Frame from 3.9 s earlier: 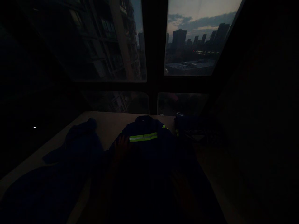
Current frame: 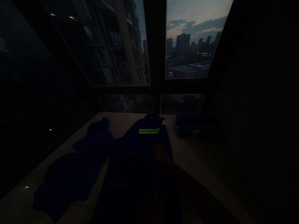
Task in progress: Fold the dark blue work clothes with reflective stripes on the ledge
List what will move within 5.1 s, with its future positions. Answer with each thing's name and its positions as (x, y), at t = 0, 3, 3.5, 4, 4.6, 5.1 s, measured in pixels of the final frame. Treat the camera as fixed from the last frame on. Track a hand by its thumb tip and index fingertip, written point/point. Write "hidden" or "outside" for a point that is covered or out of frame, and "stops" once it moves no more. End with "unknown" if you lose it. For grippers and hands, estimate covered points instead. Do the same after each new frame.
dark blue work jacket with reflective stripes: (143, 168) (167, 164) (166, 167) stops
right hand: (152, 154)/(151, 146) (152, 137)/(152, 133) (157, 136)/(157, 136) (154, 158)/(152, 151) (153, 161)/(151, 154) (152, 151)/(152, 144)

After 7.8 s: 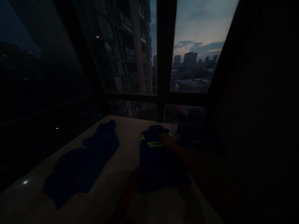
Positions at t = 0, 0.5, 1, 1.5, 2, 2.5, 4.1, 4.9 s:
dark blue work jacket with reflective stripes: (161, 163) (161, 161) (159, 163) (158, 162) (159, 170) (159, 178) (156, 164) (157, 167)
right hand: (162, 143)/(158, 139) (179, 158)/(178, 157) (178, 156)/(177, 152) (166, 153)/(166, 146) (169, 164)/(169, 155) (179, 183)/(176, 172) (177, 159)/(176, 158) (177, 161)/(175, 157)

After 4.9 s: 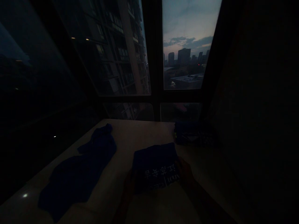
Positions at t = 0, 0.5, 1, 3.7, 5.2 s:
dark blue work jacket with reflective stripes: (156, 168) (152, 158) (159, 176) (195, 132) (195, 132)
dark blue work jacket with reflective stripes: (79, 172) (79, 172) (79, 172) (79, 172) (144, 175)
left hand: (133, 173)/(133, 169) (134, 162)/(133, 162) (139, 182)/(137, 179) (107, 172)/(107, 167) (119, 181)/(120, 172)
right hand: (175, 160)/(173, 157) (172, 153)/(172, 152) (183, 171)/(185, 170) (175, 174)/(174, 165) (167, 178)/(167, 172)

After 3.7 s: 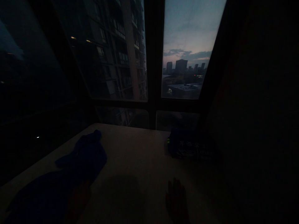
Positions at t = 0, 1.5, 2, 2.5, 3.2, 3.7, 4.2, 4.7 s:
dark blue work jacket with reflective stripes: (65, 179) (133, 199) (113, 218) (141, 201) (137, 198) (132, 201) (125, 199) (129, 197)
left hand: (88, 191)/(90, 184) (99, 210)/(103, 195) unknown
right hand: (169, 194)/(169, 183) (160, 201)/(160, 192) (180, 166)/(178, 161) outside/(156, 221) (176, 196)/(183, 180) (176, 174)/(176, 162) (153, 177)/(150, 172) (161, 210)/(160, 200)

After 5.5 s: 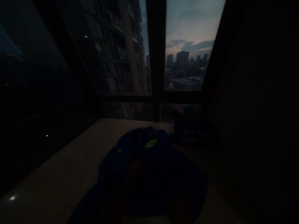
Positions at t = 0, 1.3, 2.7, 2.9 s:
left hand: (143, 165)/(144, 159) (140, 190)/(141, 186) (155, 181)/(154, 184) (154, 186)/(153, 189)
right hand: (170, 204)/(169, 191) (174, 193)/(173, 183) (163, 184)/(160, 184) (163, 178)/(161, 180)

